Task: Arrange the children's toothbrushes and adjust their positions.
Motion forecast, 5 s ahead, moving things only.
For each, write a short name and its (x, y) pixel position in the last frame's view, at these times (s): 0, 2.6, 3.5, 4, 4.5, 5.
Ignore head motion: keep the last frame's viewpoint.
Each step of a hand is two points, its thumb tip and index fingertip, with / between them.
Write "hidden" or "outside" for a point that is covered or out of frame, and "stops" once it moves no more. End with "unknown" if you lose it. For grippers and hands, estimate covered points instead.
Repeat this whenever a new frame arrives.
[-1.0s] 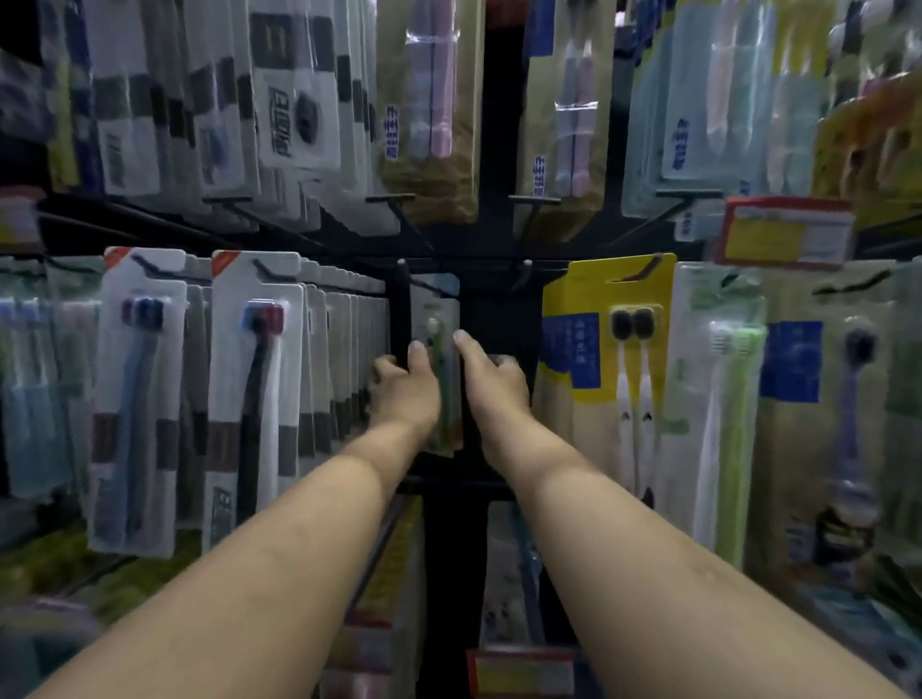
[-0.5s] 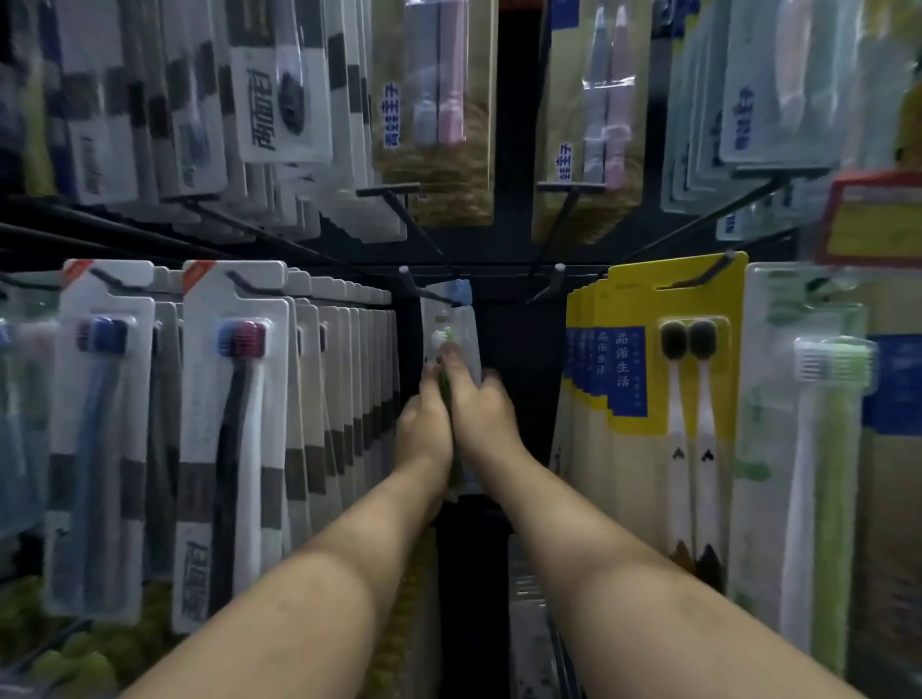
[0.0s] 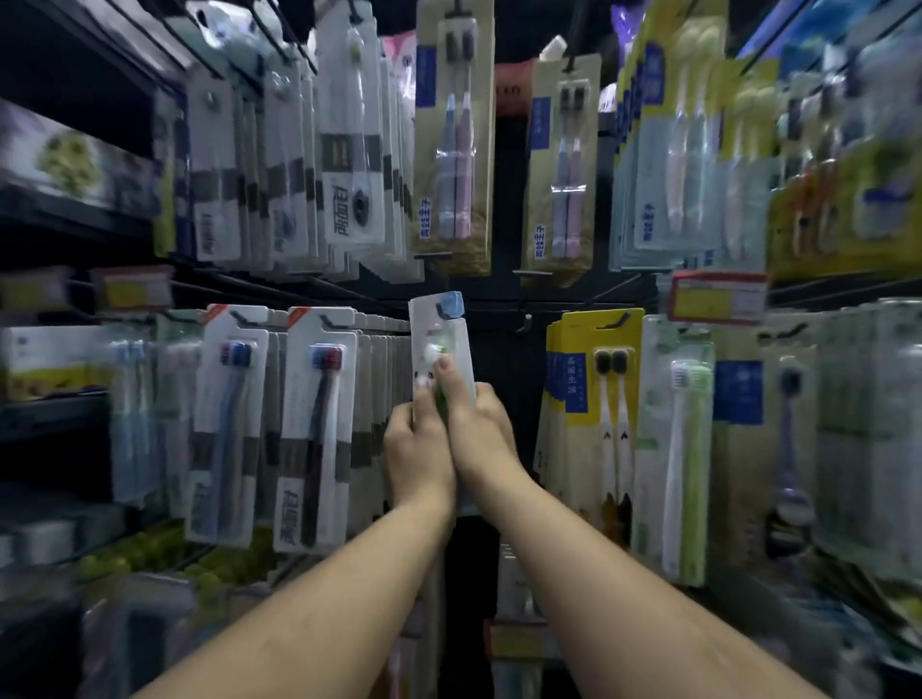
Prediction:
green toothbrush in panda pack: (444, 386) outside outside (533, 678) hidden hidden
yellow toothbrush in panda pack: hidden hidden hidden hidden (470, 677) outside
left hand: (419, 376)/(444, 402) outside outside outside outside outside
right hand: (443, 355)/(442, 393) outside (543, 643)/(544, 639) outside (549, 670)/(548, 651) (553, 687)/(561, 688)

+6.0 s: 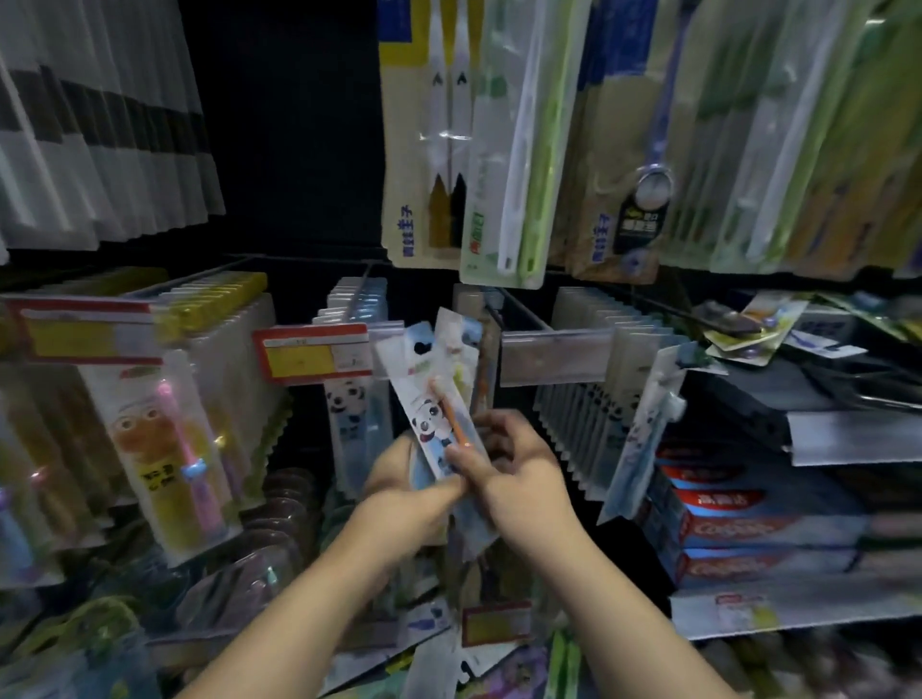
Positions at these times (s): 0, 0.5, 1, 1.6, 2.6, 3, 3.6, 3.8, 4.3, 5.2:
orange toothbrush in panda pack: (439, 432) (473, 383) (476, 377) hidden hidden hidden hidden hidden hidden hidden
yellow toothbrush in panda pack: (461, 368) (405, 428) (424, 417) (477, 384) (489, 391) stops
blue toothbrush in panda pack: (644, 432) (644, 432) (644, 432) (644, 432) (647, 422) (651, 420) (685, 473) (685, 483) (600, 531) (558, 478)
left hand: (462, 479)/(456, 445) (402, 446)/(426, 430) (424, 434)/(435, 437) (471, 412)/(477, 401) (646, 467)/(581, 398) (659, 464)/(599, 397) (724, 529)/(656, 453) (736, 556)/(653, 471) (618, 511)/(593, 507) (463, 497)/(443, 486)
right hand: (449, 445)/(467, 423) (487, 380)/(497, 368) (483, 388)/(499, 386) (494, 420)/(492, 403) (625, 426)/(650, 398) (629, 430)/(628, 400) (674, 470)/(661, 429) (672, 486)/(653, 441) (593, 473)/(582, 487) (569, 427)/(568, 456)

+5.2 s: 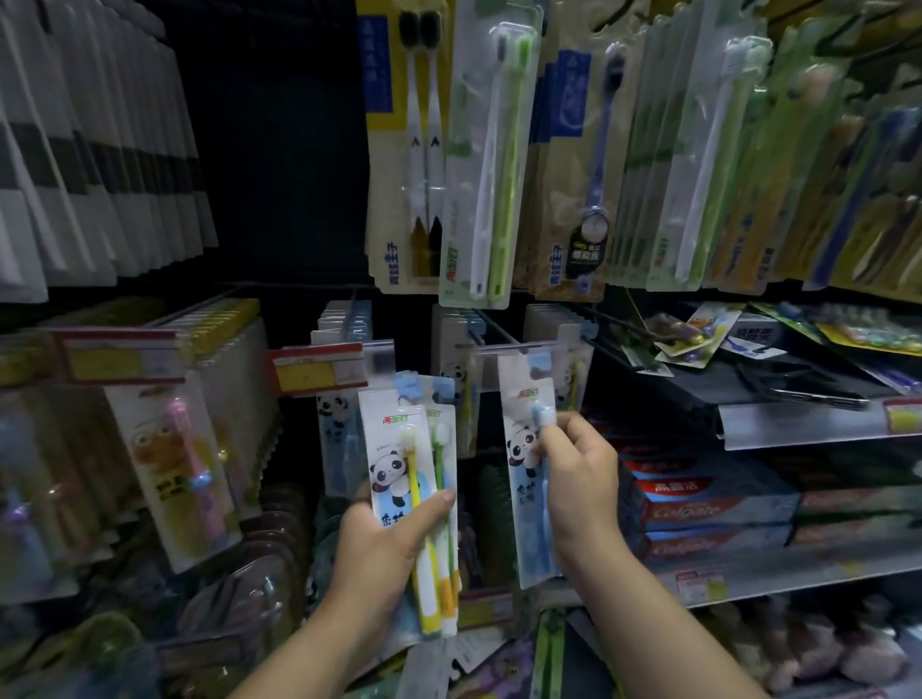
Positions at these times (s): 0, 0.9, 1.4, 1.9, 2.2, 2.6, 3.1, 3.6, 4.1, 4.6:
blue toothbrush in panda pack: (530, 468) (503, 443) (501, 454) (474, 414) (465, 394) hidden hidden hidden hidden hidden
yellow toothbrush in panda pack: (403, 497) (413, 490) (413, 498) (410, 496) (411, 497) (459, 501) (521, 489) (505, 472) (481, 432) (477, 392)
green toothbrush in panda pack: (444, 476) (451, 468) (451, 474) (448, 466) (449, 470) (450, 482) (451, 500) (451, 502) (438, 497) (438, 484)
left hand: (449, 490)/(431, 483) (455, 480)/(431, 456) (456, 487)/(432, 464) (452, 490)/(427, 464) (453, 492)/(421, 467) (501, 508)/(453, 473) (465, 468)/(425, 454) (454, 484)/(434, 470) (446, 464)/(413, 454) (447, 463)/(416, 454)
right hand: (537, 424)/(538, 449) (510, 431)/(505, 437) (507, 439)/(496, 432) (485, 386)/(497, 368) (482, 393)/(487, 385) (459, 477)/(481, 455) (518, 458)/(524, 438) (510, 446)/(512, 431) (488, 400)/(484, 389) (463, 435)/(472, 429)

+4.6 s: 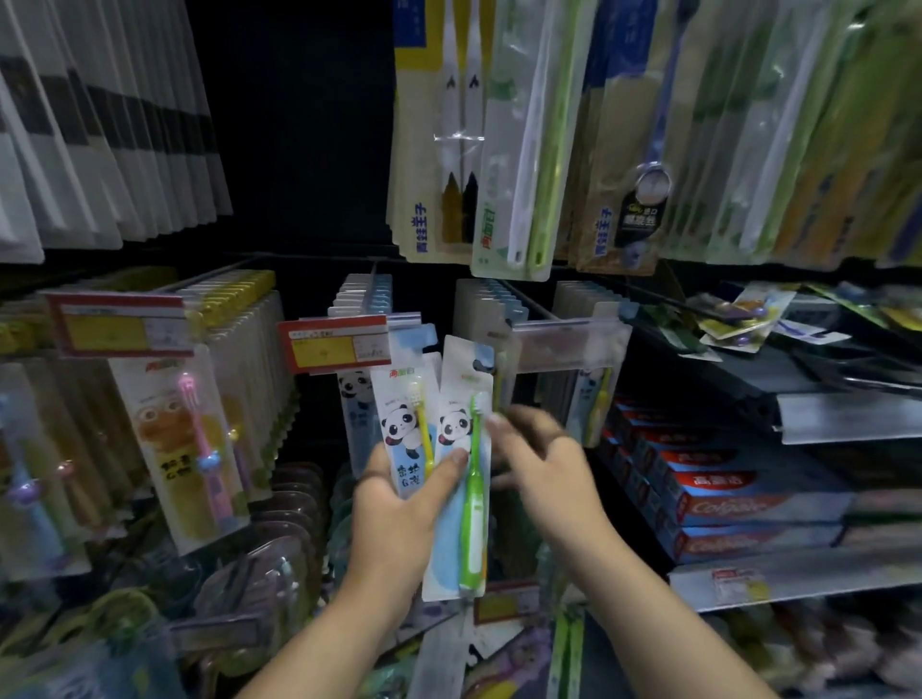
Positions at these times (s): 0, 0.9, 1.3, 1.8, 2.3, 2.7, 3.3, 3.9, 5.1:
green toothbrush in panda pack: (462, 473) (542, 451) (525, 448) (494, 394) stops
green toothbrush in panda pack: hidden hidden hidden hidden (610, 482) (671, 442) (609, 400) (613, 392) (613, 392)
yellow toothbrush in panda pack: (408, 444) (445, 465) (430, 461) (443, 473) (534, 479) (558, 484) (537, 479) (548, 480) (658, 443)
left hand: (473, 451)/(438, 439) (480, 476)/(462, 454) (463, 465)/(443, 452) (471, 494)/(462, 470) (568, 501)/(552, 474) (586, 495)/(576, 474) (561, 479)/(556, 465) (549, 476)/(563, 469) (537, 476)/(536, 463)
right hand: (489, 420)/(498, 414) (546, 417)/(537, 397) (531, 417)/(526, 405) (502, 394)/(525, 379) (615, 457)/(598, 456) (690, 411)/(671, 400) (629, 374)/(624, 413) (560, 475)/(564, 456) (692, 434)/(690, 417)

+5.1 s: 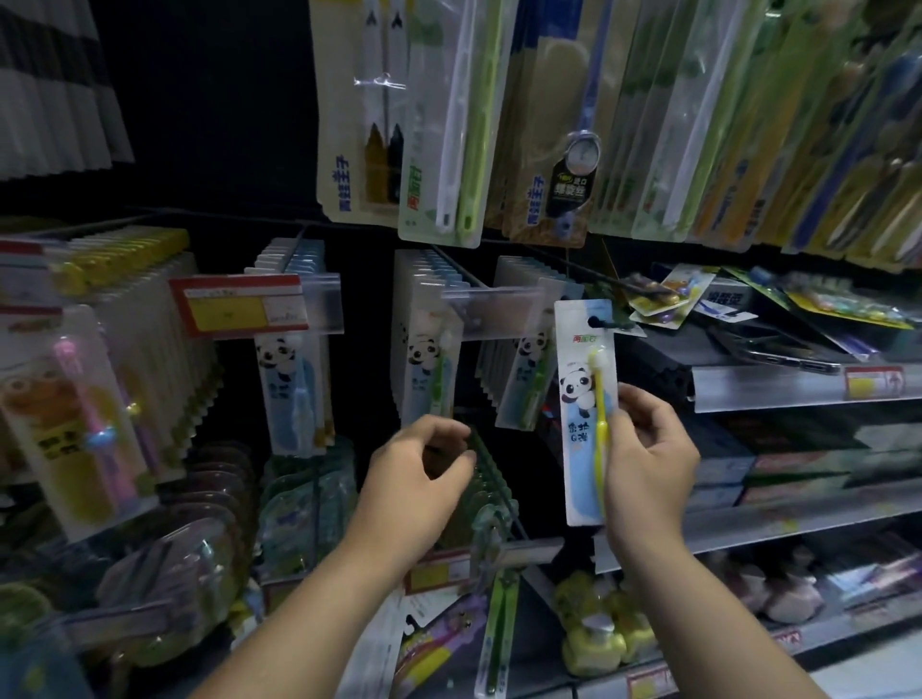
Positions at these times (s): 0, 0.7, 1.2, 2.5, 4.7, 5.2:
yellow toothbrush in panda pack: (588, 414) (561, 379) (539, 381) stops
row of pink toothbrush packs with orange cartoon: (75, 425) (75, 425) (75, 425) (112, 404) (77, 404) (75, 411)
left hand: (471, 446)/(470, 434) (448, 470)/(439, 436) (361, 482)/(353, 436) (5, 416)/(29, 381) (47, 360)/(169, 353) unknown
right hand: (618, 404)/(617, 388) (588, 377)/(585, 365) (450, 417)/(462, 394) (45, 440)/(80, 388) (72, 359)/(176, 318) unknown

